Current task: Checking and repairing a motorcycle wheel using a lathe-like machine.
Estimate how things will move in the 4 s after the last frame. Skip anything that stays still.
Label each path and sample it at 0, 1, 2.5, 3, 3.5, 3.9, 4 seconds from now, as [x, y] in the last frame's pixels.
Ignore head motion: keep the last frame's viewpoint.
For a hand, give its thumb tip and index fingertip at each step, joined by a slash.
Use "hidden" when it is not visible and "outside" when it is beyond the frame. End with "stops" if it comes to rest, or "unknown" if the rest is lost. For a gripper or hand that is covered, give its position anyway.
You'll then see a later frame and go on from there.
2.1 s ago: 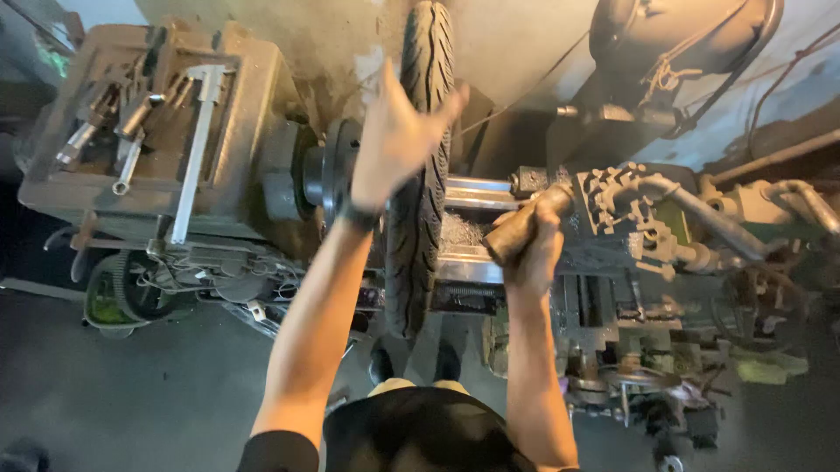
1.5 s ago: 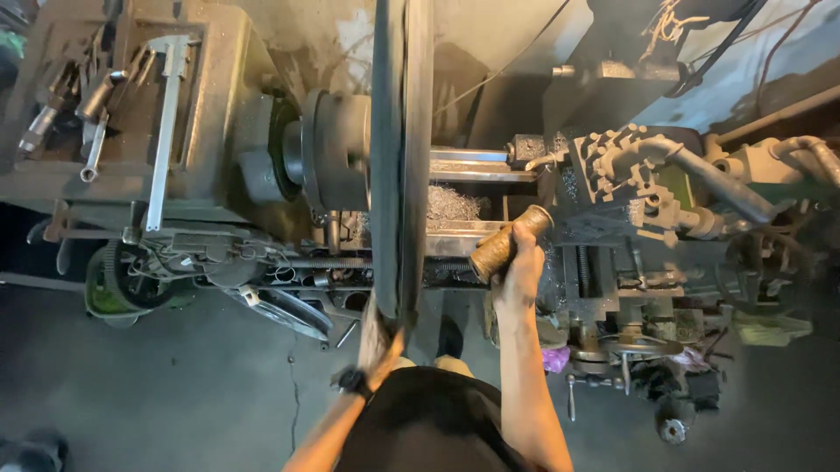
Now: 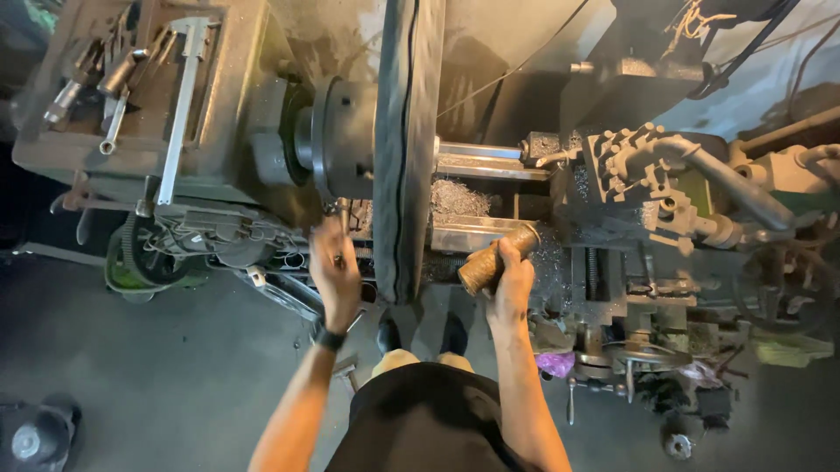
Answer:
brass cylinder: [499, 258] [513, 252] [525, 195] [515, 246] [506, 260] [471, 290] [466, 292]
round steel lathe chuck: [345, 139] [347, 137] [320, 137] [342, 140] [342, 134] [339, 128] [346, 124]
left hand: [347, 242]/[340, 228] [370, 283]/[358, 261] [452, 53]/[371, 5] [411, 308]/[372, 268] [348, 212]/[337, 191] [424, 125]/[367, 107] [414, 167]/[353, 133]
right hand: [505, 241]/[494, 243] [517, 234]/[503, 239] [537, 182]/[516, 175] [521, 231]/[506, 232] [512, 247]/[500, 248] [490, 272]/[476, 273] [489, 274]/[475, 275]

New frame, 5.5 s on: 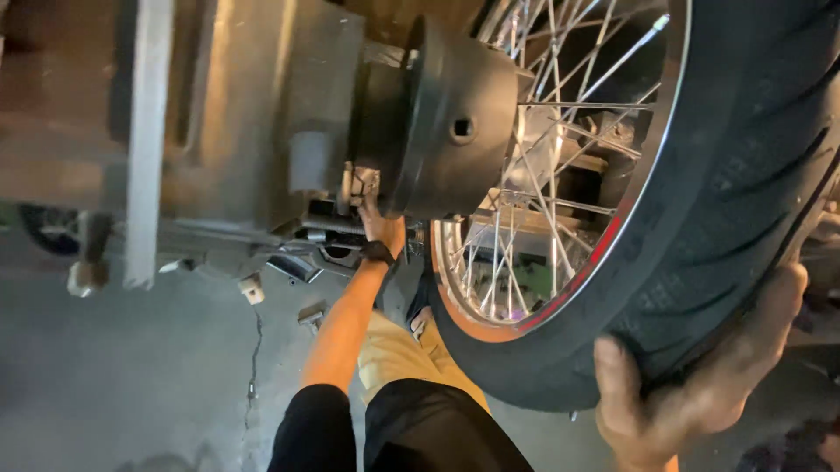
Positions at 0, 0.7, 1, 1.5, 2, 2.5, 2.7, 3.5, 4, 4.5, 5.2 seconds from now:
spoked motorcycle wheel with black tire: [577, 151] [625, 168] [655, 254] [655, 254] [655, 254] [655, 254] [655, 254] [655, 254] [584, 245] [602, 266] [579, 190]
dark steel chuck key bar: hidden [384, 258] [361, 339] [434, 41] [457, 48] [450, 14] outside [430, 19] [351, 277] [381, 321] [411, 366]
round steel lathe chuck: [453, 125] [452, 132] [467, 163] [467, 163] [467, 163] [467, 163] [467, 163] [467, 163] [467, 163] [467, 163] hidden
left hand: [400, 206]/[389, 191] [387, 279]/[375, 269] [361, 364]/[347, 357] [462, 103]/[421, 62] [447, 109]/[423, 65] [354, 28]/[384, 2] outside [454, 159]/outside [360, 286]/[353, 283] [406, 203]/[392, 184] [421, 341]/[416, 333]
right hand: [603, 336]/[782, 295] [657, 210]/outside [441, 366]/[370, 300] [510, 22]/[492, 11] [523, 12]/outside [441, 67]/[509, 37] [475, 19]/outside [557, 8]/outside [618, 188]/[651, 141] [657, 140]/[690, 141] [713, 362]/[758, 358]

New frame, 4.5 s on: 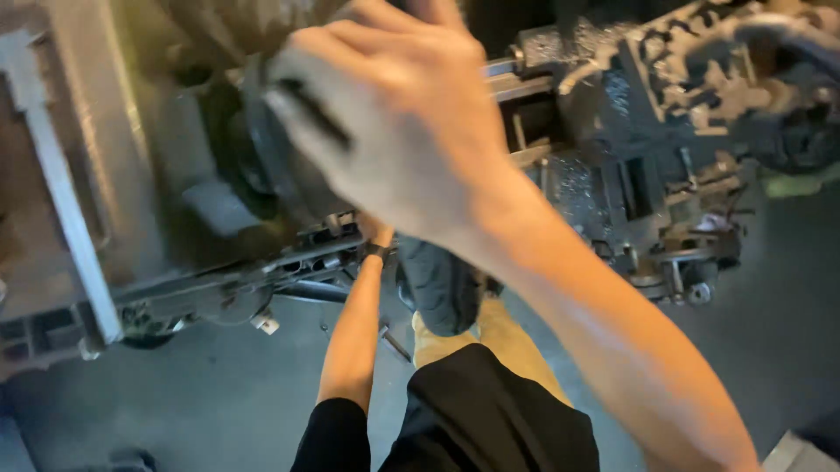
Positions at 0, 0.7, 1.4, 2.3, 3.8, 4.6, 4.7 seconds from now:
spoked motorcycle wheel with black tire: [427, 197] [427, 136] stops
dark steel chuck key bar: [394, 316] [450, 346] hidden hidden hidden hidden hidden
small cross-slide crank with dial: [651, 292] [651, 292] [651, 292] [651, 292] [647, 283] [631, 295] [625, 290]
large carriage handwheel: hidden hidden [761, 256] [761, 256] [674, 237] [652, 248] [627, 250]
lathe carriage with tool post and lever: [696, 66] [696, 66] [672, 55] [646, 48] [575, 70] [612, 125] [600, 129]
left hand: [393, 205]/[375, 194] [449, 321]/[444, 316] [523, 86]/[519, 96] [554, 154]/[550, 165] [645, 297]/[601, 293] [627, 306]/[617, 306] [621, 303]/[617, 310]
right hand: [292, 99]/[308, 89] [624, 235]/[639, 214] [703, 70]/[744, 28] [716, 52]/[746, 38] [638, 259]/[620, 263] [604, 270]/[603, 273] [626, 261]/[626, 262]

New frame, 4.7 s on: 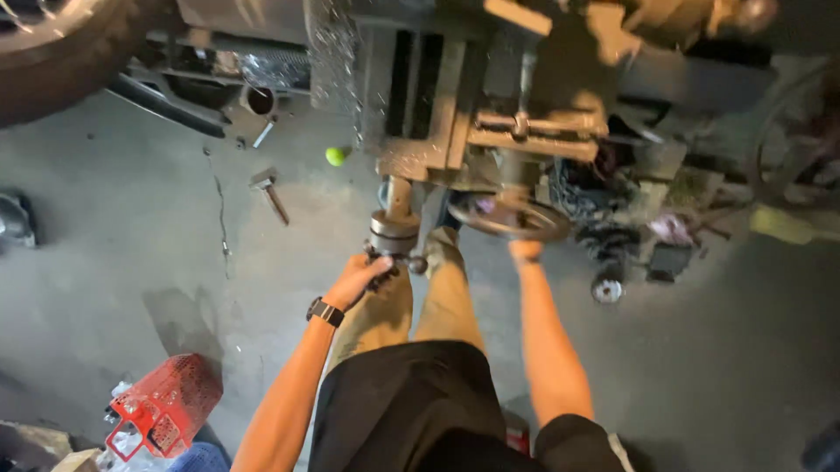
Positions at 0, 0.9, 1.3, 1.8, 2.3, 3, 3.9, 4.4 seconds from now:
small cross-slide crank with dial: [392, 249] [362, 250] [326, 242] [323, 241] [322, 237] [300, 236] [177, 281] [246, 235]
large carriage handwheel: [509, 216] [485, 214] [469, 210] [468, 212] [454, 210] [446, 205] [417, 212] [406, 209]
lathe carriage with tool post and lever: [479, 20] outside outside outside outside outside outside [206, 4]
left hand: [388, 261]/[392, 267] [343, 260]/[363, 246] [345, 262]/[311, 244] [328, 261]/[312, 246] [316, 249]/[309, 235] [300, 270]/[299, 244] [218, 315]/[202, 286] [249, 282]/[265, 243]
right hand: [512, 230]/[516, 231] [499, 254]/[498, 251] [477, 253]/[477, 251] [418, 227]/[421, 231] [400, 216]/[403, 225] [476, 221]/[492, 221] [431, 225]/[460, 211] [383, 216]/[431, 207]

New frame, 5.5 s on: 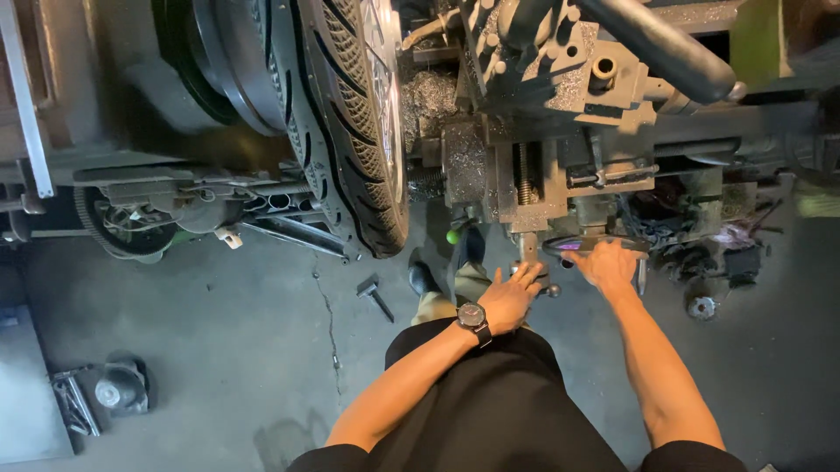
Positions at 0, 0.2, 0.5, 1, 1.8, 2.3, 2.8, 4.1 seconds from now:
brass cylinder: hidden hidden hidden [343, 173] [407, 279] [474, 300] [454, 323] [475, 307]
round steel lathe chuck: [236, 66] [236, 66] [236, 66] [236, 66] [236, 66] [256, 51] [272, 39] [261, 64]
left hand: [521, 310]/[537, 285] [522, 313]/[537, 287] [522, 312]/[536, 287] [407, 268]/[408, 260] [414, 302]/[410, 294] unknown
right hand: [561, 254]/[603, 254] [560, 255]/[601, 256] [559, 256]/[599, 253] [634, 229]/[634, 236] [467, 303]/[469, 292] [464, 267]/[466, 254] [444, 287]/[445, 284] [463, 278]/[464, 275]

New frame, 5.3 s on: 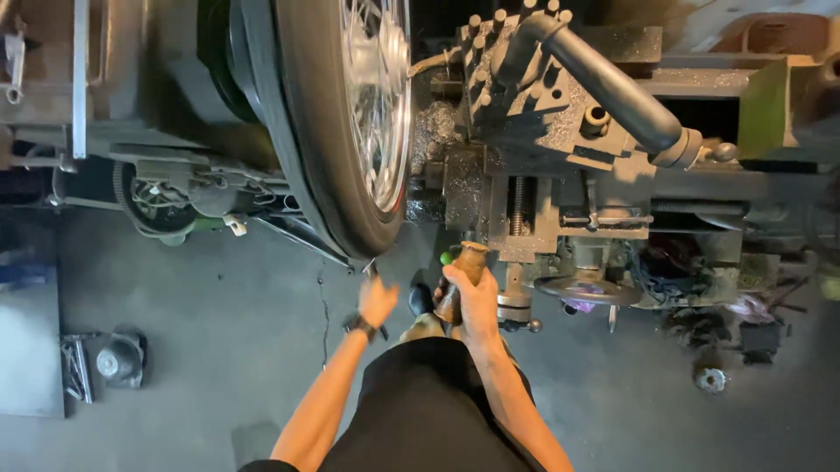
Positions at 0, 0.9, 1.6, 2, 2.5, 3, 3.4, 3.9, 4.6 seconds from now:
spoked motorcycle wheel with black tire: [348, 85] [322, 58] stops
brass cylinder: [461, 281] [426, 324] [436, 333] [448, 304] [468, 272] [453, 269] [450, 278] [451, 286] [447, 280]
round steel lathe chuck: [247, 59] hidden hidden hidden hidden hidden [241, 41] stops
small cross-slide crank with dial: [514, 312] hidden [511, 315] [512, 312] [505, 295] stops
large carriage handwheel: [587, 291] [587, 291] [587, 291] [587, 291] [582, 269] [585, 283] [593, 297] [594, 307] [592, 294]
lathe carriage with tool post and lever: [518, 68] [518, 68] [518, 68] [515, 61] [523, 112] [551, 122] [563, 134] [568, 142] [554, 111]
left hand: [399, 276]/[385, 269] [440, 313]/[438, 314] [457, 326]/[451, 324] [470, 299]/[463, 296] [489, 272]/[487, 259] [471, 271]/[469, 260] [466, 281]/[467, 271] [465, 289]/[462, 276] [464, 283]/[461, 275]
right hand: [447, 269]/[450, 262] [471, 341]/[477, 338] [537, 318]/[516, 309] [513, 339]/[505, 330] [541, 133]/[538, 122] [606, 157]/[594, 143] [635, 150]/[615, 140] [645, 163]/[623, 150] [615, 241]/[618, 217]

